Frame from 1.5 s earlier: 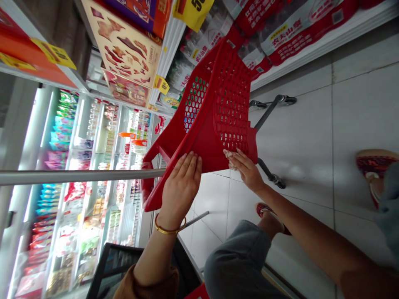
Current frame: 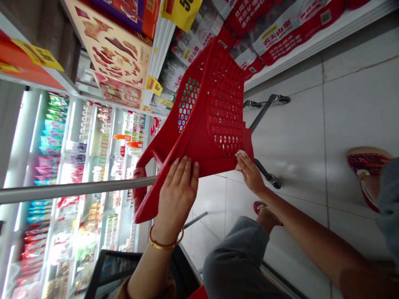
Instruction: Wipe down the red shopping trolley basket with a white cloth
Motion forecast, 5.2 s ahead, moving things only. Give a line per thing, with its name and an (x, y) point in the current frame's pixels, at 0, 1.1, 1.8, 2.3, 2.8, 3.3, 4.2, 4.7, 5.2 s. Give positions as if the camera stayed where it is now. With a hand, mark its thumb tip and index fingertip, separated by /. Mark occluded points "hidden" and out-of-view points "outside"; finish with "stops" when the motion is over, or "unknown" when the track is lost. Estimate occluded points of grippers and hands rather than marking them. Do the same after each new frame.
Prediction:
red shopping trolley: (204, 135) (203, 135) (204, 134) (204, 134) (206, 135) (209, 134) (212, 130) (212, 131) (213, 128)
white cloth: (241, 157) (225, 153) (243, 153) (246, 152) (239, 149) (247, 151) (221, 145) (220, 145) (203, 132)
left hand: (192, 178)/(198, 164) (216, 169)/(218, 157) (214, 170)/(220, 159) (214, 172)/(220, 161) (217, 173)/(220, 164) (218, 178)/(222, 168) (207, 160)/(201, 139) (199, 155)/(187, 137) (194, 156)/(189, 139)
right hand: (240, 168)/(239, 160) (228, 166)/(223, 156) (243, 163)/(240, 153) (246, 158)/(246, 146) (239, 161)/(238, 149) (245, 160)/(245, 147) (221, 163)/(220, 148) (221, 162)/(220, 147) (197, 154)/(192, 136)

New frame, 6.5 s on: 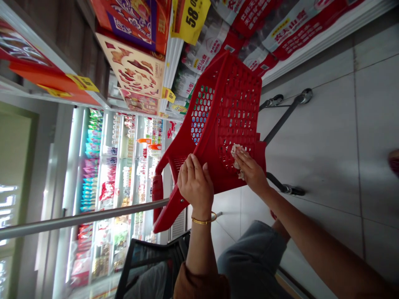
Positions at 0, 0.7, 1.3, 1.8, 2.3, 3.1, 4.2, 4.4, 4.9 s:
white cloth: (238, 154) (220, 148) (237, 154) (243, 153) (234, 147) (251, 156) (242, 149) (250, 150) (265, 154)
left hand: (205, 165)/(195, 151) (202, 166)/(194, 154) (203, 165)/(192, 154) (226, 152)/(201, 136) (226, 155)/(208, 137) (221, 155)/(207, 138) stops
right hand: (239, 165)/(234, 155) (216, 164)/(212, 152) (238, 167)/(236, 156) (242, 165)/(240, 154) (229, 162)/(228, 149) (250, 167)/(247, 156) (240, 163)/(239, 151) (249, 162)/(246, 151) (263, 162)/(262, 150)

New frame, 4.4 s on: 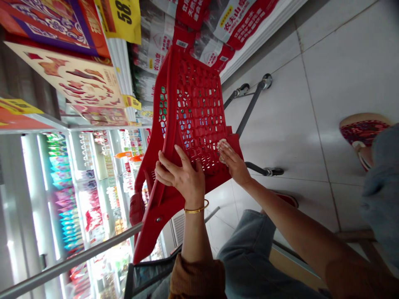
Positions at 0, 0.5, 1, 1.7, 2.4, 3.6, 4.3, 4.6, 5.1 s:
white cloth: (223, 147) (239, 146) (201, 140) (220, 143) (189, 139) (187, 136) (180, 145) (192, 144) (184, 139)
left hand: (196, 159)/(176, 146) (195, 160)/(176, 147) (196, 158)/(177, 147) (195, 162)/(177, 151) (195, 165)/(173, 153) (195, 167)/(177, 156) (196, 169)/(178, 157) (196, 170)/(179, 157) (195, 169)/(174, 159)
right hand: (224, 159)/(219, 149) (240, 154)/(236, 144) (200, 158)/(193, 146) (224, 154)/(217, 144) (194, 157)/(182, 148) (191, 156)/(178, 143) (181, 146)/(172, 140) (194, 162)/(184, 153) (186, 153)/(175, 147)

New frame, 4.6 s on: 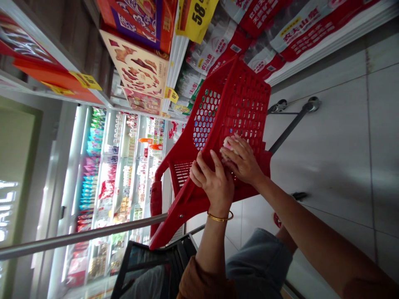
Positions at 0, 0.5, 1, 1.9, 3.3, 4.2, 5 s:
white cloth: (229, 143) (227, 135) (227, 138) (236, 152) (237, 151) (236, 140) (238, 156)
left hand: (225, 169)/(212, 151) (224, 168)/(208, 152) (224, 169)/(207, 153) (225, 168)/(200, 154) (214, 165)/(201, 149) (217, 166)/(201, 151) (218, 168)/(202, 152)
right hand: (225, 161)/(220, 149) (222, 150)/(220, 140) (223, 155)/(217, 145) (232, 165)/(230, 155) (236, 162)/(228, 154) (230, 155)/(229, 142) (231, 169)/(230, 160)

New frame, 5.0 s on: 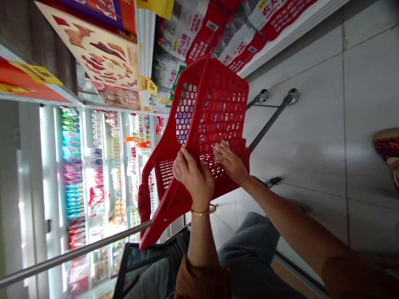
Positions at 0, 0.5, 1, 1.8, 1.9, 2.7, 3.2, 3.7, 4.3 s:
red shopping trolley: (198, 143) (197, 143) (198, 144) (197, 144) (198, 143) (197, 144) (198, 143) (197, 146) (194, 151)
white cloth: (223, 147) (234, 152) (240, 152) (221, 145) (222, 145) (235, 148) (207, 143) (218, 131) (215, 141)
left hand: (202, 161)/(183, 146) (202, 161)/(183, 146) (203, 160)/(183, 146) (204, 159)/(184, 145) (205, 159)/(184, 145) (203, 160)/(184, 146) (198, 163)/(185, 145) (197, 165)/(183, 151) (196, 169)/(183, 155)
right hand: (218, 161)/(214, 151) (231, 161)/(227, 152) (239, 156)/(238, 145) (216, 158)/(211, 149) (218, 158)/(212, 150) (233, 158)/(229, 149) (204, 157)/(191, 151) (216, 142)/(206, 135) (213, 153)/(204, 146)

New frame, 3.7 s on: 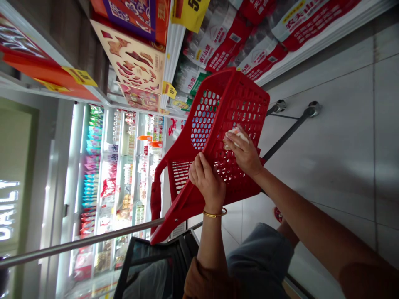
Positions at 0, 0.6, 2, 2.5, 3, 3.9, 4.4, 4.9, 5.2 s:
white cloth: (236, 135) (232, 145) (222, 117) (216, 138) (223, 126) (220, 150) (227, 144) (235, 134) (229, 150)
right hand: (232, 146)/(224, 138) (228, 156)/(222, 148) (219, 128)/(210, 114) (210, 157)/(202, 146) (221, 137)/(213, 131) (219, 163)/(208, 159) (224, 155)/(214, 151) (233, 145)/(226, 138) (221, 168)/(216, 159)

